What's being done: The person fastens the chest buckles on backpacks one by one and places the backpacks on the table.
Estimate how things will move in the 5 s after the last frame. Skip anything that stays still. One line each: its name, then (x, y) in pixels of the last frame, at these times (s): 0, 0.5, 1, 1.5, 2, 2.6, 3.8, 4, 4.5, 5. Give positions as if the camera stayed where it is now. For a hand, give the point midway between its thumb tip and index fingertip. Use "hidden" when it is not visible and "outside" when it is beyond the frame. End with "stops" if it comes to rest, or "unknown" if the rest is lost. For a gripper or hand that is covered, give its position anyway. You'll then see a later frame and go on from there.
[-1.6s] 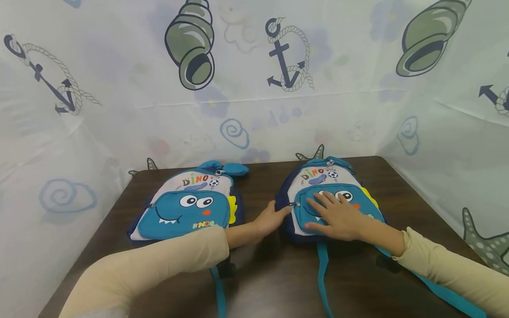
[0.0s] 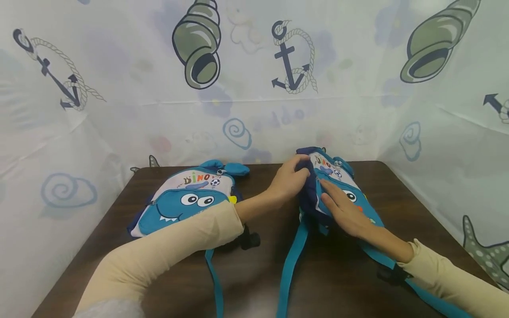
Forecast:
blue dinosaur backpack: (334, 193) (325, 185) (332, 184) (336, 185) (333, 186) (338, 185) (346, 184) (351, 183) (359, 183) (356, 185)
left hand: (302, 162) (327, 138) (337, 140) (333, 140) (323, 146) (309, 173) (321, 193) (324, 194) (332, 196) (331, 195)
right hand: (314, 187) (327, 166) (346, 158) (324, 110) (296, 130) (306, 159) (323, 163) (332, 163) (356, 164) (369, 177)

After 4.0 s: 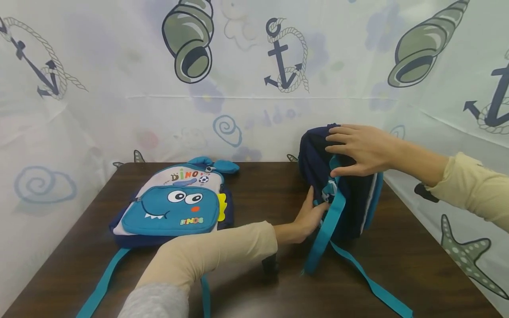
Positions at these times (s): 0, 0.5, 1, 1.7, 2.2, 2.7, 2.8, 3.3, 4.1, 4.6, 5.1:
blue dinosaur backpack: (340, 183) (348, 183) (345, 185) (316, 197) stops
right hand: (323, 162) (346, 164) (357, 178) (322, 214) (320, 214) (318, 208) (316, 206) (314, 210) (314, 209) (325, 198) (331, 194)

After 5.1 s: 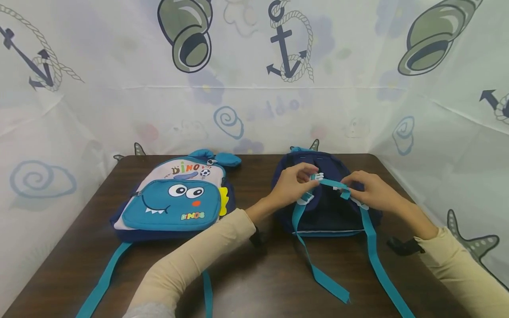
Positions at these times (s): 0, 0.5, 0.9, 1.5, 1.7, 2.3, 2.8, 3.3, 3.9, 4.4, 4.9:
left hand: (310, 176) (306, 181) (309, 182) (315, 183) (318, 183) (319, 185) (323, 185) (322, 191) (266, 190) (217, 191) (166, 186)
right hand: (336, 188) (341, 186) (337, 185) (333, 184) (332, 184) (331, 185) (328, 187) (321, 195) (290, 187) (234, 185) (180, 198)

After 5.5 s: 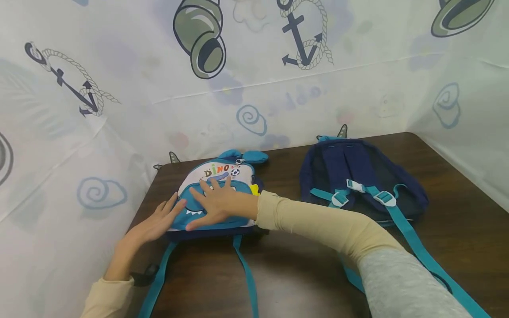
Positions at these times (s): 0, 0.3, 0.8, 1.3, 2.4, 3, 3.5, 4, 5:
blue dinosaur backpack: (216, 196) (216, 196) (223, 198) (225, 189) (229, 183) (237, 184) (239, 182) (245, 180) (247, 179)
left hand: (175, 197) (158, 193) (164, 199) (169, 168) (207, 135) (181, 138) (168, 136) unknown
right hand: (182, 206) (173, 205) (181, 204) (188, 182) (228, 157) (178, 165) (186, 186) (195, 183) (216, 173)

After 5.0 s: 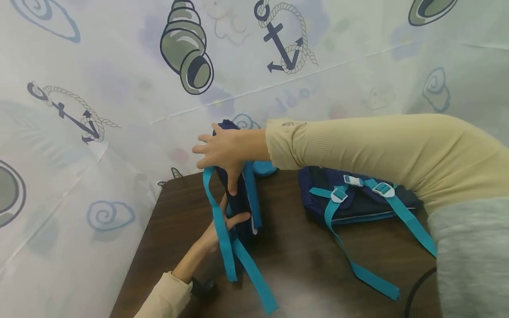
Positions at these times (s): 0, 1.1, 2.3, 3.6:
blue dinosaur backpack: (237, 184) (252, 181) (238, 196) (235, 198)
left hand: (232, 198) (235, 194) (224, 209) (202, 185)
right hand: (209, 182) (227, 166) (246, 209) (234, 184)

